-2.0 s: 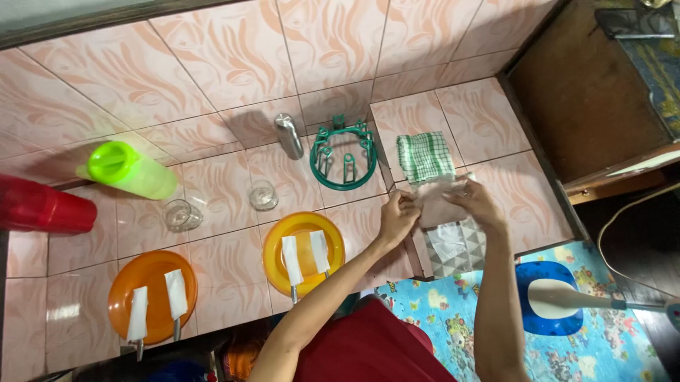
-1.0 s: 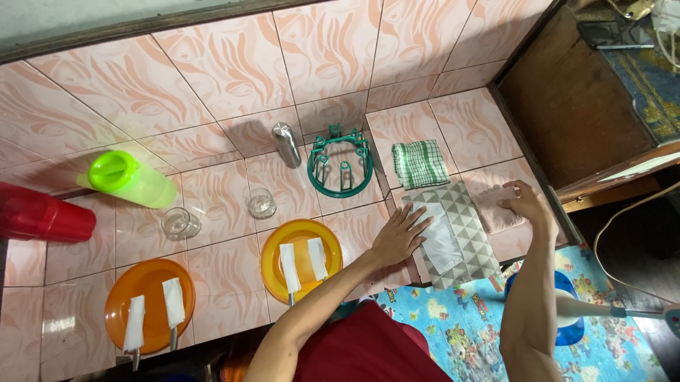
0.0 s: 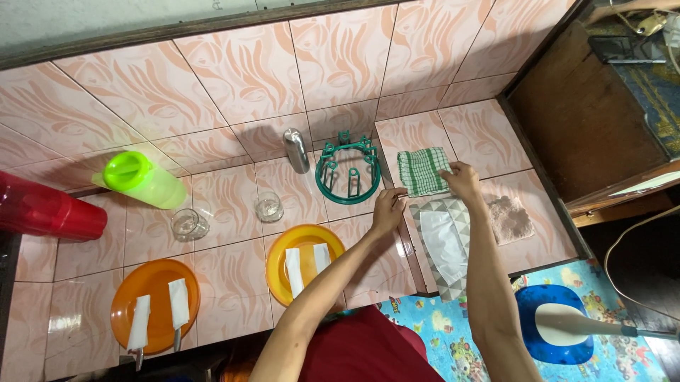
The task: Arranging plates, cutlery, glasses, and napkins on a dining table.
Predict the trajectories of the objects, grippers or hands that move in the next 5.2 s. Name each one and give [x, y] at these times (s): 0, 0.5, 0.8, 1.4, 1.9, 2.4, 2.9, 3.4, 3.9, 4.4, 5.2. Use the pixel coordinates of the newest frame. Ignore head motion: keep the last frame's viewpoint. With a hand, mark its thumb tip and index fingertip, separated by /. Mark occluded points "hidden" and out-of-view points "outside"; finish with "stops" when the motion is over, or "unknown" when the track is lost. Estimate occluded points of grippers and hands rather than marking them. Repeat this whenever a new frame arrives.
green checked towel: [424, 172] [426, 177] [419, 187] [388, 237] [377, 254] [384, 262] stops
teal plastic glass rack: [347, 170] [347, 170] [347, 170] [347, 170] [347, 170] [347, 170] [344, 170] [350, 166] [394, 153] [428, 143] [432, 141]
left hand: [404, 199]/[405, 189] [401, 195]/[399, 183] [400, 199]/[391, 184] [376, 234]/[373, 225] [369, 249]/[363, 229] [348, 217]/[341, 205] [340, 188]/[325, 173] [350, 183]/[328, 171] [389, 190]/[360, 165] [410, 187]/[400, 167] [402, 189]/[393, 167]
right hand: [438, 171]/[449, 166] [444, 173]/[444, 167] [439, 183]/[437, 177] [405, 237]/[411, 226] [398, 254]/[394, 246] [391, 238]/[397, 230] [365, 158]/[364, 138] [377, 139]/[378, 135] [422, 120]/[425, 116] [461, 113]/[461, 109] [480, 114]/[487, 104]

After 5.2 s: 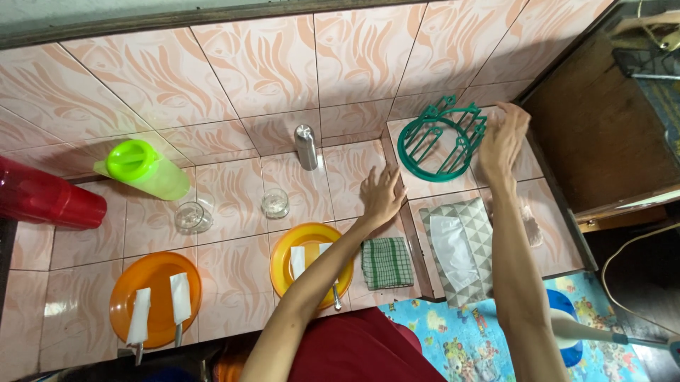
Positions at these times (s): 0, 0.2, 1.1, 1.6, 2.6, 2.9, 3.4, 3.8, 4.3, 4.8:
green checked towel: [387, 262] [387, 262] [378, 230] [363, 210] [359, 184] stops
left hand: [406, 189]/[398, 166] [386, 218]/[382, 211] [379, 232]/[370, 217] [359, 202]/[355, 188] [351, 203]/[346, 184] [351, 203]/[346, 183] [330, 214]/[332, 211] [282, 239]/[279, 237] [327, 243]/[327, 241] [332, 245]/[325, 241]
right hand: [492, 116]/[499, 106] [442, 168]/[452, 154] [402, 228]/[408, 211] [380, 212]/[389, 205] [363, 196]/[364, 181] [364, 195]/[366, 179] [358, 210]/[355, 206] [344, 257]/[346, 252] [337, 274]/[345, 265] [335, 277]/[344, 266]

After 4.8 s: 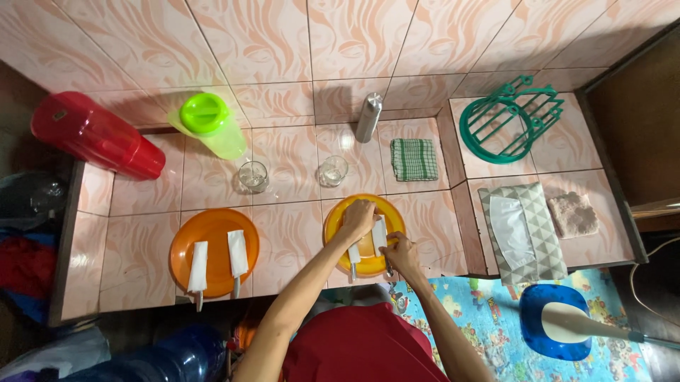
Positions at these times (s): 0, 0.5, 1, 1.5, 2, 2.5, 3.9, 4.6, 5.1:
napkin-wrapped cutlery piece: [380, 238] [382, 237] [386, 219] [390, 219] [414, 228] [423, 229] [414, 231] stops
napkin-wrapped cutlery piece: [354, 254] [354, 254] [354, 254] [354, 254] [354, 254] [354, 254] [351, 241] stops
left hand: [379, 217]/[372, 211] [381, 219]/[375, 215] [380, 199]/[378, 194] [386, 198]/[384, 195] [411, 208]/[408, 203] [421, 213]/[416, 208] [361, 208]/[358, 206] [337, 212]/[336, 218] [344, 214]/[338, 214]
right hand: [381, 247]/[390, 238] [384, 248]/[391, 236] [409, 228]/[389, 230] [396, 230]/[385, 229] [417, 238]/[411, 237] [422, 240]/[424, 237] [381, 243]/[382, 236] [345, 252]/[358, 245] [350, 252]/[364, 245]

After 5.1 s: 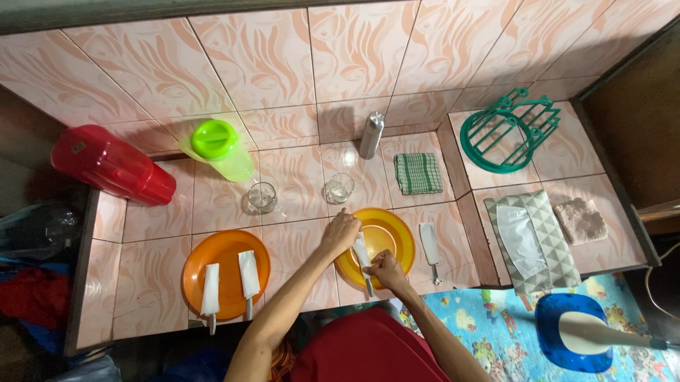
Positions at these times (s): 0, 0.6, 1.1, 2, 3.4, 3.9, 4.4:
napkin-wrapped cutlery piece: [362, 256] [361, 247] [347, 247] [329, 260] stops
left hand: [355, 231]/[349, 231] [357, 229]/[358, 224] [340, 229]/[343, 223] [328, 237]/[322, 234] [328, 237]/[320, 226] [311, 239]/[309, 231] [253, 248]/[245, 243]
right hand: [364, 268]/[377, 261] [365, 263]/[375, 257] [350, 263]/[360, 254] [409, 241]/[416, 231] [415, 242]/[423, 233] [406, 240]/[418, 224] [285, 299]/[287, 288]

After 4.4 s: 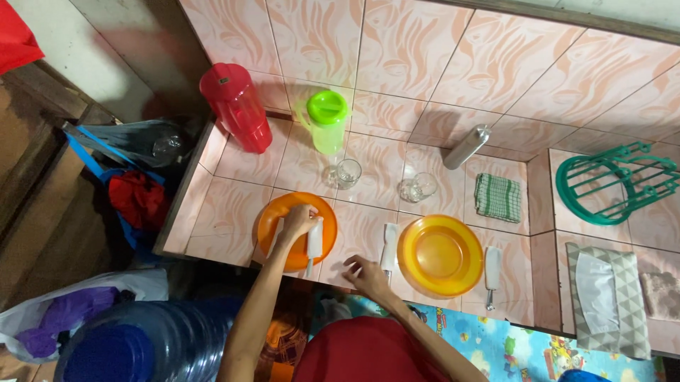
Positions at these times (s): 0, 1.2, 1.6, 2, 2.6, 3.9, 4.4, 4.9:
napkin-wrapped cutlery piece: [314, 241] [327, 237] [349, 241] [352, 246] [346, 241] [344, 233] stops
left hand: [322, 219]/[315, 212] [324, 218]/[326, 212] [346, 223]/[349, 216] [353, 231]/[359, 222] [350, 228]/[354, 219] [283, 218]/[281, 212] stops
right hand: [344, 273]/[348, 264] [330, 278]/[333, 266] [350, 280]/[350, 269] [349, 281]/[353, 277] [337, 279]/[346, 276] [277, 285]/[278, 282] [271, 270]/[270, 274] [266, 272]/[265, 279]

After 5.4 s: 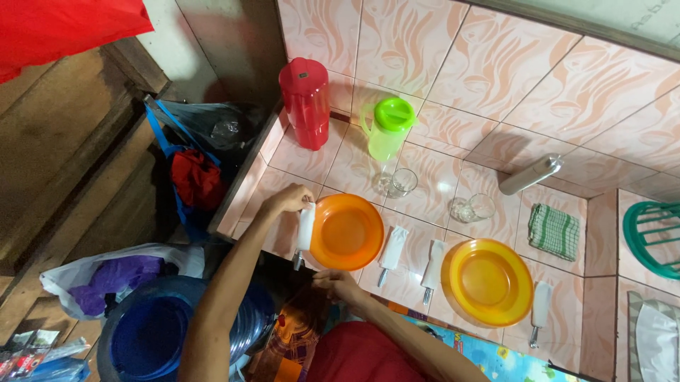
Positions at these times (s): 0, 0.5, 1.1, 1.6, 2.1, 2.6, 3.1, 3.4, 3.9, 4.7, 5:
napkin-wrapped cutlery piece: [304, 230] [289, 227] [290, 227] [294, 230] [294, 230] [294, 230] [294, 230] [294, 230] [294, 230] [291, 225] [293, 222]
left hand: [311, 209]/[312, 202] [302, 206]/[302, 201] [305, 208]/[304, 201] [306, 207]/[304, 200] [307, 180]/[307, 181] [324, 175]/[324, 174] [355, 183]/[355, 181] [352, 198]/[349, 192] [319, 201]/[318, 195] [302, 208]/[299, 202] [302, 207]/[300, 199]
right hand: [319, 281]/[314, 277] [364, 263]/[362, 265] [371, 253]/[387, 236] [370, 256]/[385, 239] [377, 261]/[391, 246] [398, 265]/[404, 254] [427, 277]/[426, 271] [451, 273]/[450, 266] [392, 264]/[393, 260] [377, 258]/[377, 254] [378, 257]/[379, 251]

